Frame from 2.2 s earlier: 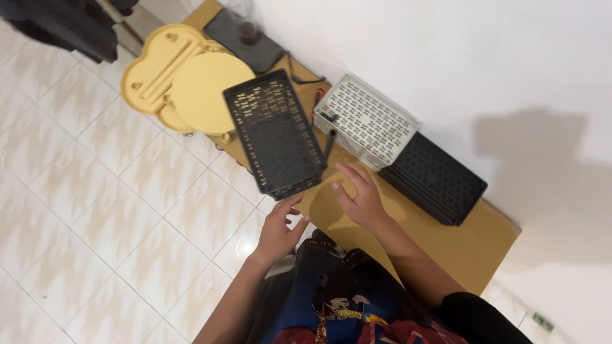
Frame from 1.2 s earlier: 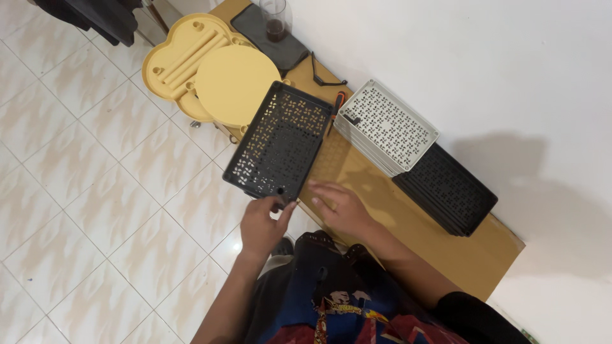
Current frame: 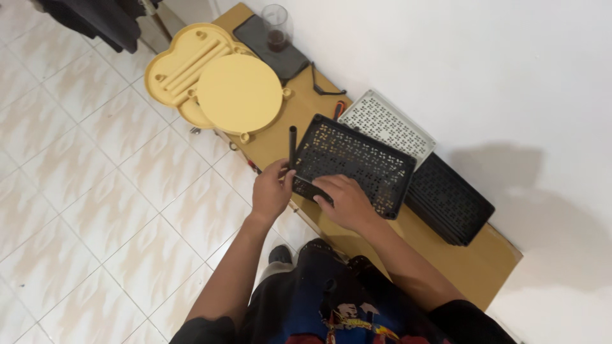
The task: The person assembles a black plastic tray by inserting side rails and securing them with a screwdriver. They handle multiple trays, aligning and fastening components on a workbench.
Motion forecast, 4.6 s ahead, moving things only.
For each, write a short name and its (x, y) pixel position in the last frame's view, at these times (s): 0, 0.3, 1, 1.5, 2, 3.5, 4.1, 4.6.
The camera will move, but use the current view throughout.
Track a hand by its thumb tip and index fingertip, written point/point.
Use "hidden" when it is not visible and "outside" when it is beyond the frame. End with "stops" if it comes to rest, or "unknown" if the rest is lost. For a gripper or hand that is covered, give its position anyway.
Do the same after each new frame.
black plastic rod: (293, 151) (292, 152) (292, 152) (292, 152) (289, 142) (285, 143) (292, 142) (284, 135)
left hand: (293, 171)/(288, 159) (292, 175)/(289, 157) (294, 163)/(294, 155) (293, 165)/(292, 156) (293, 161)/(291, 155) stops
right hand: (317, 199)/(315, 183) (304, 186)/(300, 162) (306, 182)/(294, 165) stops

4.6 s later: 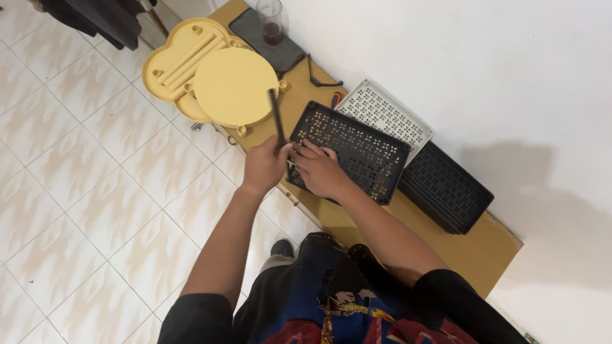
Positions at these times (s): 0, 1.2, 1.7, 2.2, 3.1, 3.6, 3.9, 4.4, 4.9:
black perforated tiered tray rack: (348, 152) (347, 150) (354, 146) (354, 146) (354, 146) (354, 146) (354, 146) (359, 152) (330, 168)
black plastic rod: (278, 123) (286, 128) (311, 197) (339, 231) (441, 198) (433, 197) (433, 197) hidden hidden
left hand: (288, 145)/(285, 143) (280, 166)/(282, 158) (288, 209)/(289, 208) (335, 211)/(331, 211) (370, 232)/(370, 219) (365, 238)/(363, 225) (362, 239)/(359, 226) (347, 234)/(346, 222) (323, 221)/(304, 197)
right hand: (301, 170)/(290, 154) (299, 172)/(291, 150) (332, 184)/(330, 176) (353, 249)/(349, 240) (468, 227)/(468, 218) (456, 219)/(451, 210) (457, 219)/(451, 208) (408, 208)/(407, 196) (357, 222)/(348, 221)

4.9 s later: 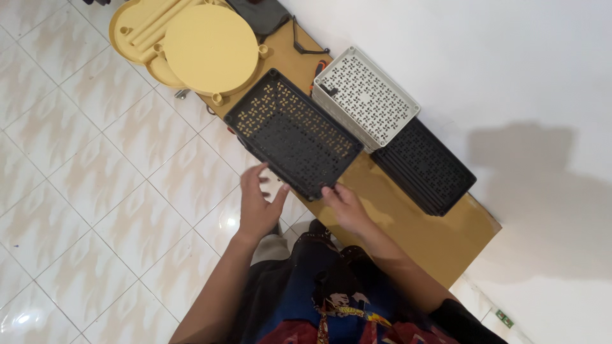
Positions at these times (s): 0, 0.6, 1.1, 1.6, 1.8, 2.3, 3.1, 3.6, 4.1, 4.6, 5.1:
black perforated tiered tray rack: (293, 134) (276, 123) (284, 119) (281, 121) (281, 120) (277, 120) (286, 129) (290, 125) (293, 122) (293, 120) (288, 115)
orange and black screwdriver: (318, 72) (318, 72) (318, 72) (318, 72) (318, 72) (318, 72) (394, 91) (370, 156) (354, 196) (347, 169) (340, 164)
left hand: (286, 188)/(268, 164) (300, 172)/(281, 136) (303, 171)/(285, 134) (303, 172)/(288, 137) (303, 172)/(289, 136) (304, 172)/(288, 134) (310, 163)/(292, 138) (312, 153)/(298, 128) (308, 153)/(297, 128) (309, 153)/(301, 130) (308, 152)/(304, 134)
right hand: (324, 189)/(317, 187) (329, 190)/(325, 190) (322, 127)/(317, 125) (316, 103)/(306, 109) (317, 106)/(307, 112) (302, 99)/(294, 103) (372, 136)/(377, 123) (341, 174)/(343, 167) (322, 177)/(323, 177) (318, 158)/(319, 170) (313, 159)/(317, 174)

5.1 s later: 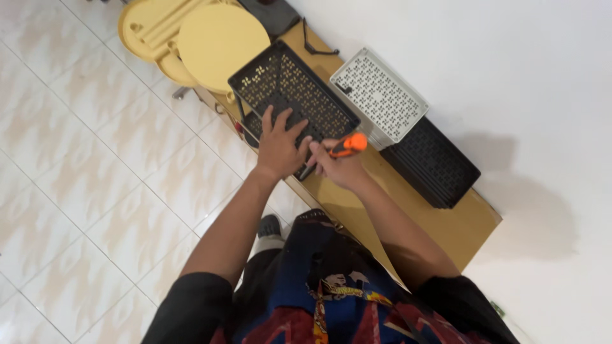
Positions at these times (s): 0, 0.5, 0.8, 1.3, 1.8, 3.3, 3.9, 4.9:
orange and black screwdriver: (344, 147) (328, 144) (339, 132) (331, 139) (334, 138) (320, 150) (319, 151) hidden
right hand: (314, 146)/(316, 162) (307, 165)/(320, 129) (316, 147)/(335, 118) (314, 150)/(329, 118) (308, 142)/(338, 121) (321, 158)/(316, 132) (305, 157)/(326, 143) (301, 164)/(295, 149)

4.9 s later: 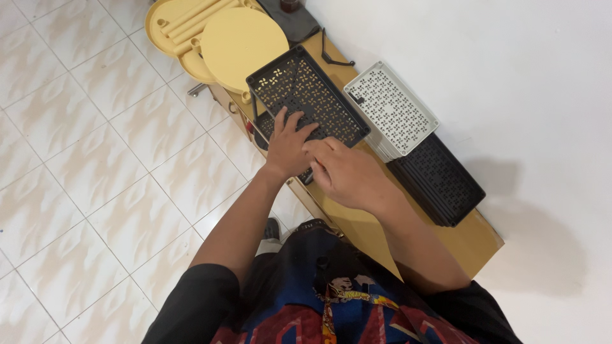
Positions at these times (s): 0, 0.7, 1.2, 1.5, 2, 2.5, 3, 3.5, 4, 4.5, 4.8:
black perforated tiered tray rack: (308, 105) (308, 105) (307, 106) (307, 106) (307, 105) (307, 106) (309, 106) (303, 114) (314, 121) (311, 109) (312, 109)
orange and black screwdriver: hidden (328, 155) (326, 151) (323, 148) (327, 154) (327, 151) (350, 151) (395, 187) (407, 188) (385, 171) (361, 159)
left hand: (318, 149)/(316, 126) (316, 146)/(315, 126) (316, 147)/(315, 126) (314, 148)/(314, 129) (315, 147)/(314, 126) (316, 146)/(314, 125) (315, 146)/(316, 127) (302, 145)/(267, 131) (282, 146)/(279, 119) (332, 176)/(330, 142) (333, 176)/(332, 145)
right hand: (313, 165)/(308, 150) (316, 162)/(321, 132) (317, 160)/(333, 141) (315, 156)/(316, 126) (313, 162)/(334, 152) (313, 162)/(334, 150) (328, 158)/(326, 160) (372, 184)/(363, 180) (382, 183)/(373, 178) (357, 173)/(358, 162) (341, 166)/(345, 159)

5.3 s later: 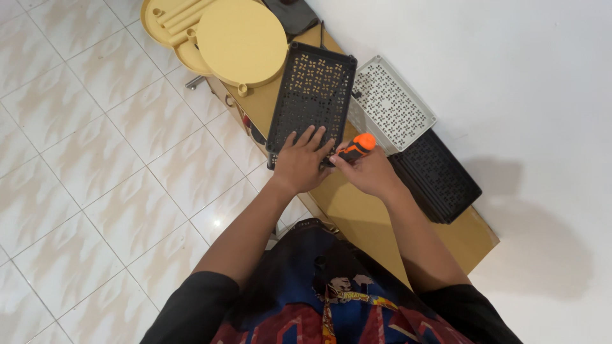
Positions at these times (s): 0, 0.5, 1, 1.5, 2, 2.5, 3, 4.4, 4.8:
orange and black screwdriver: (353, 150) (354, 141) (352, 147) (355, 150) (356, 148) (356, 142) (358, 160) (402, 177) (385, 169)
right hand: (334, 161)/(339, 155) (349, 146)/(350, 118) (350, 151)/(349, 133) (348, 151)/(368, 146) (342, 153)/(349, 135) (338, 141)/(359, 134) (331, 162)/(332, 161) (378, 166)/(374, 169) (358, 164)/(356, 168)

